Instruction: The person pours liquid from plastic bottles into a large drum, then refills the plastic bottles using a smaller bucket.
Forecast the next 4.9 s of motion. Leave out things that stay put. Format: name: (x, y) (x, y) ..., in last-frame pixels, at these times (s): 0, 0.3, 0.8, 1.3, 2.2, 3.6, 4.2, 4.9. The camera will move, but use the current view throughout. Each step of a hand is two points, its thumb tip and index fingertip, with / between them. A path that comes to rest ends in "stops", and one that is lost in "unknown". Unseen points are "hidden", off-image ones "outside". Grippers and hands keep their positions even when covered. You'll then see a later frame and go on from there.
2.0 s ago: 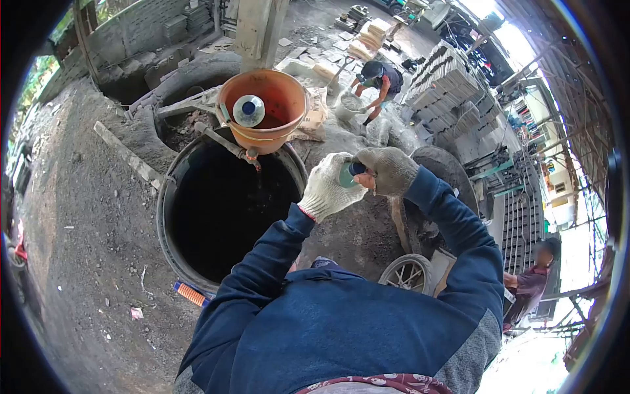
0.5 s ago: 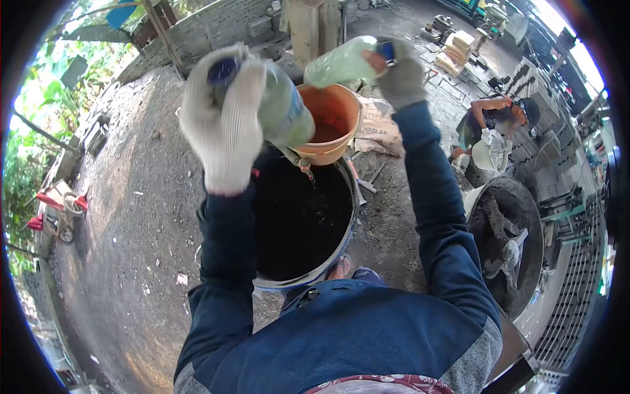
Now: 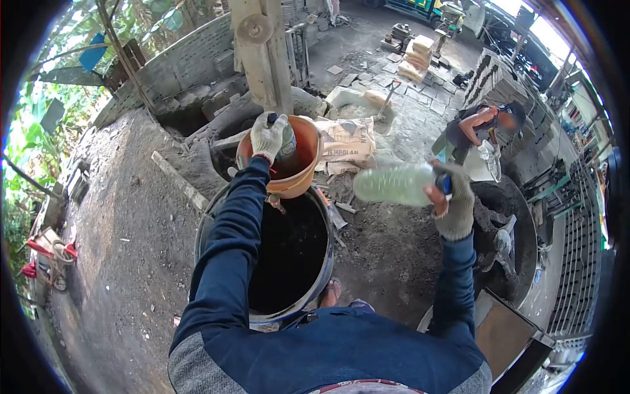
greenish plastic bottle without label: (396, 184) (394, 216) (374, 225) (364, 231) (298, 224) (280, 260) (290, 233) (294, 224)
plastic bottle with blue label: (283, 146) (282, 139) (282, 135) stops
blue bottle cap: (444, 184) (435, 213) (411, 219) (400, 224) (288, 170) hidden hidden hidden
left hand: (284, 117)/(276, 117) (287, 117)/(276, 114) (290, 117)/(276, 109) (286, 115)/(272, 105) (301, 225)/(287, 190) (180, 229)/(184, 226) (188, 244)/(193, 250) (190, 250)/(189, 253)
right hand: (428, 186)/(440, 167) (422, 215)/(430, 201) (395, 223)/(406, 206) (384, 229)/(396, 212) (295, 246)/(303, 186) (268, 256)/(295, 238) (283, 245)/(305, 223) (291, 238)/(303, 212)

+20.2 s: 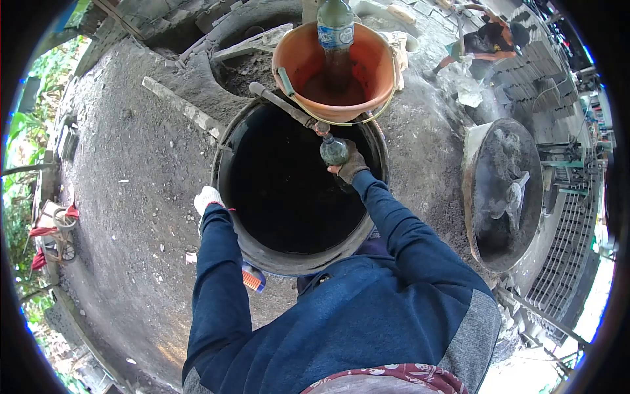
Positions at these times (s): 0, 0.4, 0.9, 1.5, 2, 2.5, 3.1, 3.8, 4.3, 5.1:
greenish plastic bottle without label: (338, 159) (338, 160) (339, 161) (339, 162) (339, 163) (335, 181) (309, 257) (313, 304) (322, 314) (333, 331)
blue bottle cap: hidden hidden hidden hidden hidden hidden (288, 246) (291, 297) (303, 292) (314, 318)
left hand: (208, 193)/(209, 195) (208, 193)/(208, 194) (208, 192)/(209, 194) (205, 190)/(205, 189) (196, 200)/(197, 197) (176, 243)/(171, 238) (304, 260)/(295, 223) (295, 305)/(295, 284) (292, 299)/(293, 287) (330, 331)/(330, 307)
right hand: (328, 169)/(342, 141) (329, 170)/(344, 141) (330, 170)/(344, 142) (329, 172)/(344, 143) (330, 171)/(345, 144) (325, 190)/(337, 161) (303, 262)/(310, 212) (301, 297)/(319, 257) (305, 310)/(335, 270) (311, 328)/(344, 279)

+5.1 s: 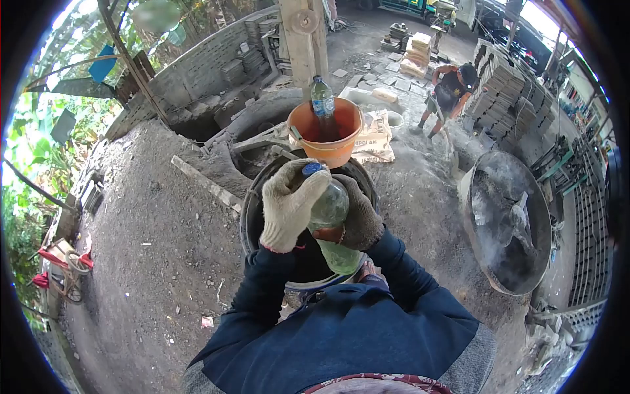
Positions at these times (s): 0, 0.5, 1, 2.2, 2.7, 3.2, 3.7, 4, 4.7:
greenish plastic bottle without label: (331, 217) (334, 222) (349, 202) (388, 322) (430, 363) (501, 366) (536, 373) (546, 371) (559, 356)
plastic bottle with blue label: (323, 106) (323, 106) (323, 106) (510, 144) (476, 381) outside outside hidden hidden
blue bottle cap: (312, 169) (324, 178) (321, 200) (366, 323) (435, 345) (507, 355) (542, 365) (552, 362) (564, 348)
left hand: (322, 181)/(319, 164) (327, 199)/(342, 177) (337, 202)/(328, 193) (377, 322)/(372, 319) (435, 352)/(433, 346) (504, 361)/(505, 357) (539, 369)/(541, 365) (549, 366)/(551, 362) (562, 352)/(563, 349)
right hand: (317, 235)/(330, 175) (332, 249)/(324, 182) (351, 148)/(346, 131) (527, 119)/(534, 114) (496, 383)/(498, 386) outside unknown

